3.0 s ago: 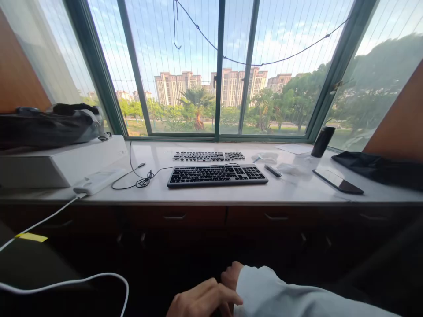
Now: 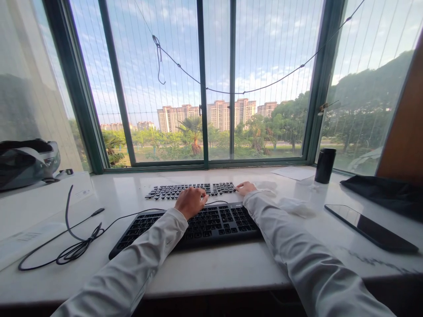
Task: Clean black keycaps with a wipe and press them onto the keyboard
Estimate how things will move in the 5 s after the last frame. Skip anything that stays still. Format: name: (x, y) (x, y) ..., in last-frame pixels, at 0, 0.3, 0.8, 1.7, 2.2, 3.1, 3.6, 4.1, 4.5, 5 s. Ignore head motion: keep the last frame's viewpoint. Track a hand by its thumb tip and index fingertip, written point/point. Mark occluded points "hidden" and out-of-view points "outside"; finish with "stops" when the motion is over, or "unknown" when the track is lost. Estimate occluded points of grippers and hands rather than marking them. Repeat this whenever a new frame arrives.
white wipe: (297, 209) (297, 209) (297, 209) (297, 209) (297, 209) (270, 193) (254, 183) (230, 205) (228, 199) (223, 203)
black keycap: hidden hidden hidden (236, 191) (233, 184) (219, 196) (222, 198) (221, 197) (221, 196) hidden
left hand: (208, 196)/(204, 198) (207, 195)/(203, 198) (207, 196)/(203, 199) (204, 195)/(200, 199) (213, 194)/(210, 189) (219, 197)/(214, 197) (220, 198)/(219, 196) (223, 202)/(222, 192) (220, 198)/(218, 187) (220, 197)/(218, 189)

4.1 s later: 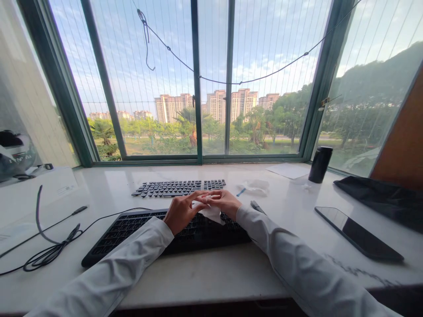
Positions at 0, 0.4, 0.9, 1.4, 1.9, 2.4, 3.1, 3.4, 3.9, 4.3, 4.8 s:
white wipe: (212, 211) (211, 204) (204, 209) (207, 213) (206, 212) (208, 209) (206, 201) (208, 198) (201, 205) (202, 202) (205, 198)
left hand: (208, 205)/(208, 193) (205, 201)/(204, 189) (204, 200)/(204, 190) (204, 203)/(207, 196) (204, 202)/(205, 196) (203, 202)/(204, 199) (203, 201)/(202, 199) (201, 201)/(203, 199) (203, 203)/(205, 202) (203, 201)/(203, 200) (208, 206)/(208, 198)
right hand: (204, 199)/(201, 198) (212, 186)/(206, 188) (205, 197)/(200, 197) (204, 200)/(202, 198) (205, 197)/(204, 194) (207, 199)/(207, 195) (211, 191)/(218, 192) (212, 189)/(215, 189) (205, 200)/(204, 195) (207, 197)/(213, 196) (208, 195)/(220, 197)

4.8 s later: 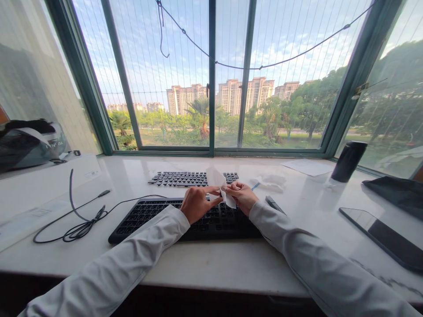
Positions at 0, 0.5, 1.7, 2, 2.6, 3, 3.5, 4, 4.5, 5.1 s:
white wipe: (221, 190) (220, 197) (218, 197) (218, 200) (218, 193) (220, 197) (221, 194) (237, 180) (268, 185) hidden
left hand: (223, 199)/(223, 191) (224, 200)/(223, 191) (220, 197)/(220, 189) (219, 194)/(218, 190) (217, 190)/(219, 190) (221, 192)/(223, 195) (221, 189)/(220, 192) (216, 186)/(214, 188) (218, 193)/(216, 191) (219, 198)/(220, 196)
right hand: (224, 188)/(235, 191) (223, 190)/(226, 190) (220, 194)/(229, 191) (219, 192)/(224, 191) (220, 190)/(224, 186) (220, 192)/(228, 188) (222, 192)/(236, 189) (241, 173)/(250, 176) (273, 185)/(274, 183) (225, 197)/(222, 187)

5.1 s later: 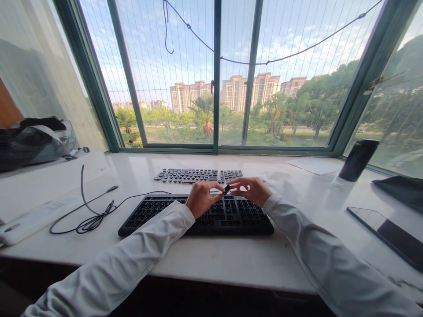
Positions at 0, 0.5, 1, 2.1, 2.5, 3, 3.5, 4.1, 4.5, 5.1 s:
black keycap: (227, 188) (240, 194) (263, 213) (253, 219) (255, 220) (255, 219) (255, 220) stops
left hand: (224, 194)/(225, 192) (235, 209)/(231, 193) (236, 235)/(234, 197) unknown
right hand: (230, 193)/(227, 184) (239, 190)/(241, 194) (261, 212)/(269, 209) (249, 217)/(259, 216) (251, 218)/(260, 215) (250, 216)/(260, 214) (249, 218)/(258, 214) (251, 218)/(255, 214) (252, 219)/(257, 213) (251, 220)/(257, 211)

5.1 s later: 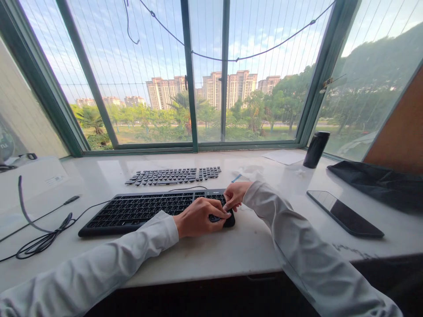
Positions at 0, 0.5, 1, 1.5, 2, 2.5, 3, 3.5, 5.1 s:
black keycap: hidden hidden hidden hidden hidden (219, 172) (203, 179) (199, 186) (203, 179)
left hand: (226, 221)/(234, 220) (226, 222)/(232, 224) (221, 217)/(228, 214) (216, 205)/(219, 202) (202, 191)/(200, 196) (200, 188)/(198, 192) (206, 188)/(202, 170) (205, 190)/(202, 182) (205, 184)/(204, 174)
right hand: (224, 214)/(231, 205) (225, 213)/(231, 205) (225, 209)/(233, 203) (225, 190)/(234, 189) (220, 168)/(227, 172) (219, 171)/(222, 171) (199, 176)/(211, 184) (200, 183)/(206, 188) (254, 176)/(258, 175)

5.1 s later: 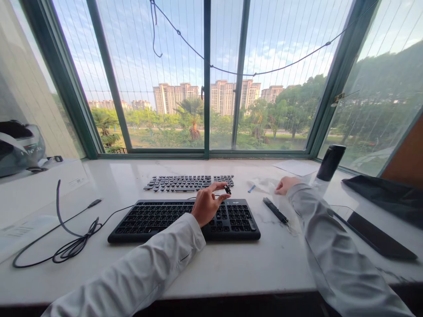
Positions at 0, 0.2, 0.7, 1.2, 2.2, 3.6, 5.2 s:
white wipe: (295, 214) (258, 187) (226, 201) (229, 204) (234, 204) stops
right hand: (272, 187)/(276, 186) (255, 177)/(257, 178) (227, 188)/(227, 188) (228, 188)/(226, 193) (228, 191)/(224, 189) (228, 188)/(225, 191) (228, 192)/(225, 189)

